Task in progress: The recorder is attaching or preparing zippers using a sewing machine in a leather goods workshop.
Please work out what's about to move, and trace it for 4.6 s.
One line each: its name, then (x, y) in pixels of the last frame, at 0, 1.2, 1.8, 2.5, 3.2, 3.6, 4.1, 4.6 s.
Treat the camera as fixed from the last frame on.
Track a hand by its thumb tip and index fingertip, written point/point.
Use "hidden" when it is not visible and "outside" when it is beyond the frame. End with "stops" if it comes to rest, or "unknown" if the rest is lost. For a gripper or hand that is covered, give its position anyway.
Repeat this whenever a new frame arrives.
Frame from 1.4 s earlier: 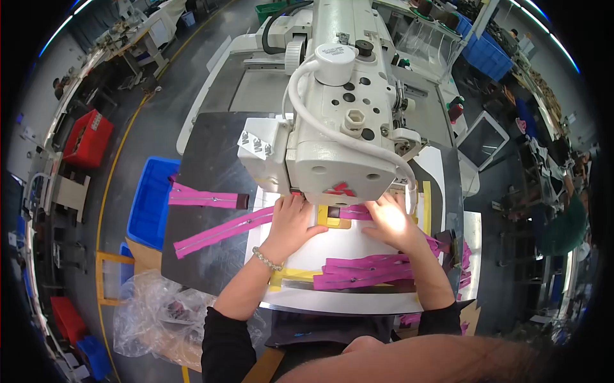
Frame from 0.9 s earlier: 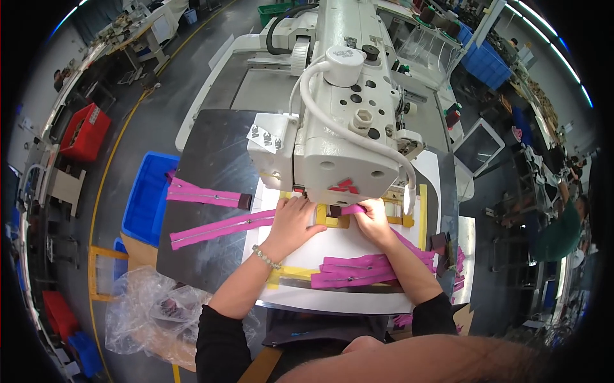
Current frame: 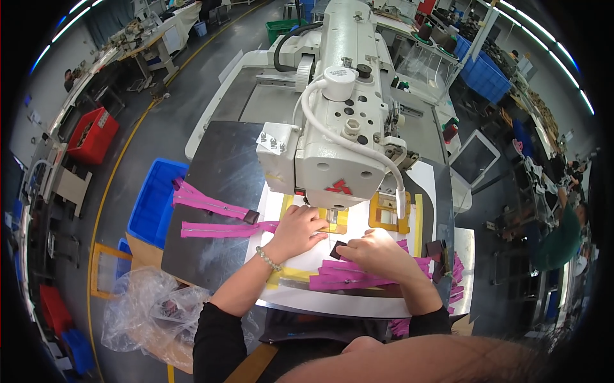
pink zipper with dark leather end tab: (391, 249) (345, 249) (337, 251) (347, 241) (331, 243) (326, 249) (313, 263) (316, 267)
left hand: (326, 238)/(326, 226) (323, 231)/(329, 219) (317, 225)/(322, 217) (319, 228)/(323, 221) (312, 228)/(316, 218) (318, 224)/(324, 215) (314, 237)/(316, 234) (293, 239)/(319, 239)
right hand: (351, 257)/(348, 253) (340, 260)/(339, 240) (335, 248)/(319, 236) (341, 233)/(345, 221) (325, 253)/(322, 225) (319, 263)/(324, 215) (313, 279)/(330, 276) (313, 284)/(321, 277)

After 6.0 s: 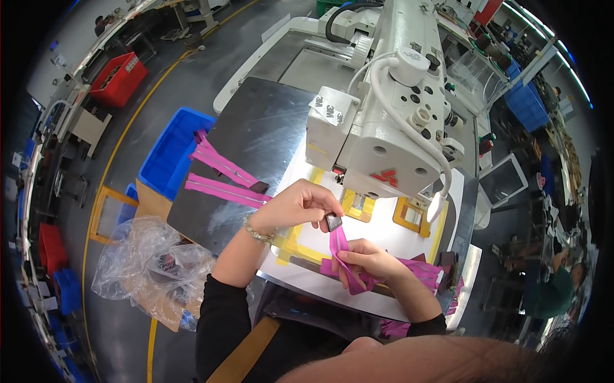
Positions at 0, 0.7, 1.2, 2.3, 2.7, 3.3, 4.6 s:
pink zipper with dark leather end tab: (341, 254) (340, 258) (339, 259) (340, 232) (301, 234) (299, 240) (299, 246)
left hand: (318, 215)/(338, 215) (320, 213)/(330, 217) (319, 210)/(327, 217) (325, 186)/(330, 182) (312, 170)/(318, 167) (313, 173)/(317, 168) (297, 191)/(316, 188)
right hand: (338, 255)/(334, 271) (336, 250)/(332, 270) (334, 248)/(330, 269) (340, 268)/(339, 227) (335, 310)/(314, 291) (331, 302)/(327, 294) (303, 244)/(296, 236)

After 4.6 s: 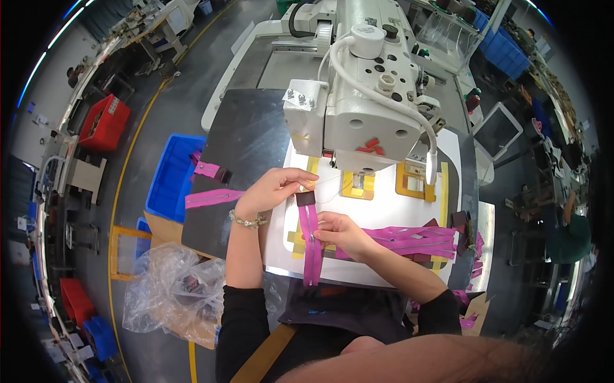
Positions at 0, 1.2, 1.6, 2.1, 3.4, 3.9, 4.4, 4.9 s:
pink zipper with dark leather end tab: (311, 237) (331, 217) (329, 239) (316, 246) (314, 249) (322, 250) (323, 246) (315, 241)
left hand: (297, 185)/(315, 178) (304, 186)/(310, 182) (304, 185)/(311, 172) (299, 188)/(314, 176) (305, 204)/(312, 190) (308, 207)/(314, 190) (307, 202)/(319, 186) (307, 201)/(320, 185)
right hand: (314, 234)/(306, 228) (323, 212)/(319, 205) (333, 240)/(317, 242) (325, 265)/(310, 255) (331, 283)/(319, 265) (349, 288)/(340, 279) (350, 283)/(345, 274) (322, 235)/(321, 229)

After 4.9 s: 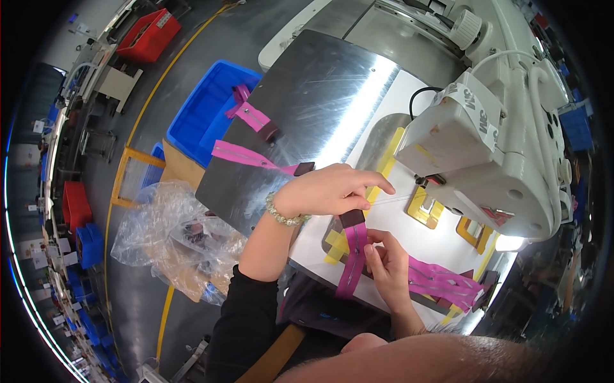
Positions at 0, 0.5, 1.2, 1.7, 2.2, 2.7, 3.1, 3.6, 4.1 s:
pink zipper with dark leather end tab: (356, 253) (349, 250) (368, 237) (359, 242) (352, 242) (351, 243) (349, 239) (375, 227) (354, 230)
left hand: (367, 206)/(388, 192) (360, 205)/(390, 190) (350, 191)/(372, 185) (344, 192)/(370, 180) (357, 196)/(364, 183) (359, 198)/(365, 188) (350, 195)/(366, 189) (356, 187)/(365, 178) (341, 161)/(351, 143)
right hand: (364, 246)/(365, 236) (356, 231)/(350, 231) (342, 256)/(345, 232) (328, 260)/(331, 234) (324, 261)/(324, 237) (323, 264)/(320, 240) (317, 269)/(313, 245) (327, 285)/(317, 269) (343, 287)/(340, 275)

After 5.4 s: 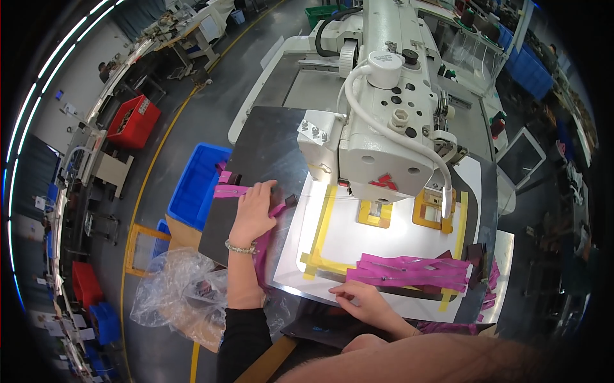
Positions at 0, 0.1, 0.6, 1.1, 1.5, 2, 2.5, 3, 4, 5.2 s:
pink zipper with dark leather end tab: (263, 241) (263, 241) (230, 214) (231, 212) (226, 216) (259, 215) (243, 217) (256, 207) stops
pink zipper with dark leather end tab: (233, 191) (221, 187) (231, 185) stops
left hand: (275, 219)/(277, 186) (252, 211)/(253, 180) (281, 201)/(276, 187) (287, 192)/(283, 183) (280, 184)/(274, 184) (276, 191)/(273, 190) (294, 205)/(301, 187) (379, 244)/(380, 239) (373, 244)/(373, 241) (379, 251)/(384, 245)
right hand: (340, 301)/(333, 292) (349, 300)/(343, 290) (362, 295)/(357, 283) (358, 301)/(353, 289) (354, 307)/(348, 296) (355, 306)/(350, 295) (366, 302)/(364, 290) (476, 245)/(484, 234) (381, 311)/(385, 309) (397, 248)/(391, 238)

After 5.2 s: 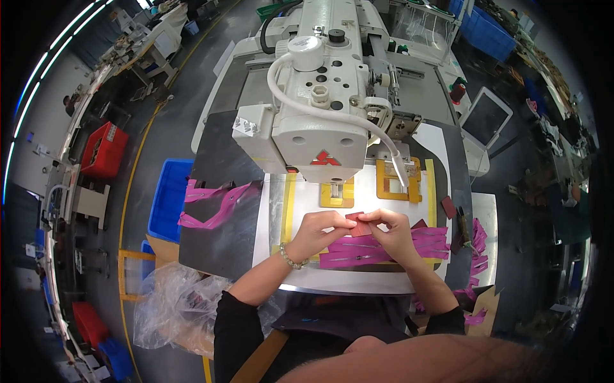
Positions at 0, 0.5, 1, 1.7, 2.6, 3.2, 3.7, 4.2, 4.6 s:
small dark red leather tab: (358, 225) (357, 228) (350, 220) (348, 218) (350, 218) (347, 220) (350, 229) (350, 220) (347, 222)
left hand: (349, 231)/(351, 224) (348, 236)/(351, 229) (346, 222)/(342, 223) (347, 222)/(340, 224) (346, 219)/(345, 219) (344, 220)/(336, 226) (349, 232)/(337, 235) (350, 228)/(344, 231) (348, 223)/(339, 230)
right hand: (367, 225)/(358, 217) (362, 225)/(359, 219) (354, 231)/(352, 217) (353, 224)/(354, 219) (354, 224)/(355, 220) (351, 225)/(351, 223) (352, 236)/(356, 236) (353, 226)/(357, 230) (351, 228)/(354, 232)

